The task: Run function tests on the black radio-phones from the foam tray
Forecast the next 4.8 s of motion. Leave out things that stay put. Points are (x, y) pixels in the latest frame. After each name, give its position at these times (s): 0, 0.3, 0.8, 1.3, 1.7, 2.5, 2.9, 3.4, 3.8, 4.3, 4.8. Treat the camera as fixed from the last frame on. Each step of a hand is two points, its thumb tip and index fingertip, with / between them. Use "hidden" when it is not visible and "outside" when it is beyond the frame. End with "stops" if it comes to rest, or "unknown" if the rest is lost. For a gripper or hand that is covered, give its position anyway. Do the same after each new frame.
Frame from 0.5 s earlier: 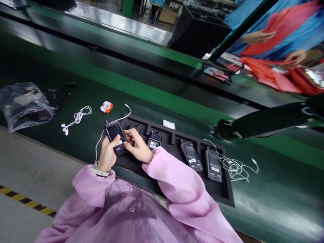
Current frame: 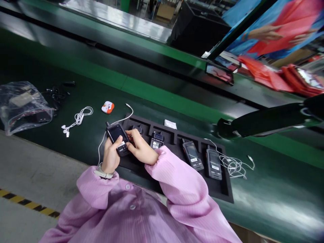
black radio-phone: (118, 138) (119, 138) (119, 139) (116, 146) (146, 135) (151, 121) (149, 119) (152, 120) (154, 120) (157, 119) (156, 116)
white USB cable: (103, 139) (103, 139) (104, 138) (153, 163) (196, 197) (166, 159) (163, 159) (161, 159) (157, 156) (163, 157) (170, 158)
left hand: (125, 135)/(123, 132) (122, 134)/(122, 131) (122, 135)/(121, 132) (118, 143)/(121, 141) (152, 131)/(152, 132) (156, 120)/(156, 120) (152, 116)/(154, 118) (156, 118)/(156, 116) (160, 119)/(157, 117) (159, 116)/(159, 117) (160, 116)/(156, 116)
right hand: (127, 144)/(123, 135) (127, 137)/(125, 131) (133, 104)/(131, 98) (165, 148)/(160, 149) (229, 179)/(217, 184) (174, 123)/(169, 130) (167, 126)/(165, 131) (163, 127)/(165, 131) (158, 126)/(166, 130) (163, 124)/(172, 130) (176, 130)/(172, 133)

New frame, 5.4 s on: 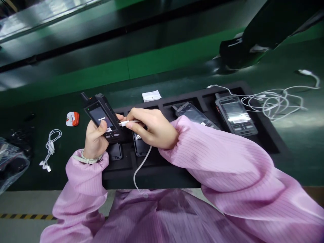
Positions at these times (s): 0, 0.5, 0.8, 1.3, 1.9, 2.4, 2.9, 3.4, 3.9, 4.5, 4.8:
black radio-phone: (103, 117) (113, 128) (112, 129) (110, 129) (112, 134) (115, 130) (112, 127) (106, 121) (95, 114) stops
white USB cable: (147, 154) (144, 168) (144, 171) (146, 166) (147, 175) (147, 171) (147, 164) (144, 159) (128, 143) stops
black radio-phone: (195, 117) (195, 117) (195, 117) (195, 117) (195, 117) (195, 117) (195, 117) (195, 117) (185, 108) (182, 112) (186, 110)
left hand: (106, 117)/(114, 118) (114, 129)/(118, 117) (113, 135)/(118, 117) (113, 128)/(116, 122) (116, 139)/(118, 127) (118, 128)/(119, 120) (117, 126)/(116, 117) (111, 118)/(109, 110) (89, 111)/(96, 101) (90, 110)/(99, 101) (88, 107)/(98, 100)
right hand: (125, 123)/(129, 128) (125, 133)/(137, 135) (120, 138)/(134, 136) (120, 127)/(126, 125) (120, 135)/(126, 132) (122, 126)/(130, 130) (121, 123)/(130, 128) (115, 117)/(117, 118) (173, 100)/(173, 91) (185, 118)/(190, 103) (185, 118)/(192, 103)

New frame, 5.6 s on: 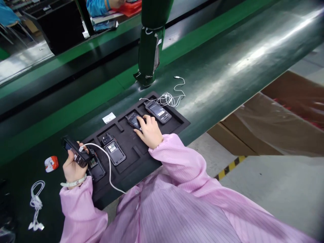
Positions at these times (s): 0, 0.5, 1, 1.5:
left hand: (66, 149)/(73, 140) (71, 150)/(77, 141) (78, 151)/(82, 149) (78, 151)/(84, 149)

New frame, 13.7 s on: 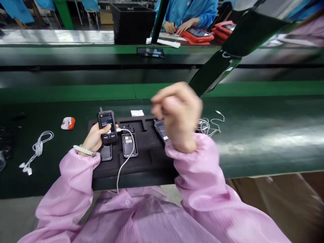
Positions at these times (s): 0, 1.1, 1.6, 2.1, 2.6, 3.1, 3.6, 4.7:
black radio-phone: (107, 126) (111, 134) (112, 135) (112, 134) (110, 128) (113, 129) (115, 128) (116, 128)
white USB cable: (131, 153) (126, 172) (129, 170) (128, 169) (129, 160) (130, 157) stops
left hand: (115, 124)/(113, 122) (118, 132)/(116, 129) (119, 134)/(117, 128) (119, 131)/(114, 126) (118, 126)/(114, 120) (118, 127)/(115, 122) (111, 120)/(116, 120) (111, 120)/(116, 118)

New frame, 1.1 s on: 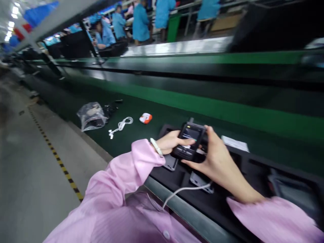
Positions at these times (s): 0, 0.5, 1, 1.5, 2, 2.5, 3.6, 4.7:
black radio-phone: (189, 140) (189, 141) (190, 141) (192, 134) (196, 137) (201, 136) stops
white USB cable: (188, 188) (190, 189) (192, 187) (201, 179) (207, 178) (209, 176) (207, 175) (205, 178)
left hand: (203, 143)/(196, 139) (201, 145)/(197, 138) (203, 142)/(197, 134) (207, 136)/(199, 127) (206, 138)/(200, 130) (202, 125)/(203, 129) stops
right hand: (183, 155)/(207, 125) (184, 155)/(207, 127) (183, 157)/(207, 127) (183, 158)/(214, 121) (203, 139)/(205, 143) (210, 139)/(213, 144) (215, 142)/(228, 121) (214, 149)/(206, 141)

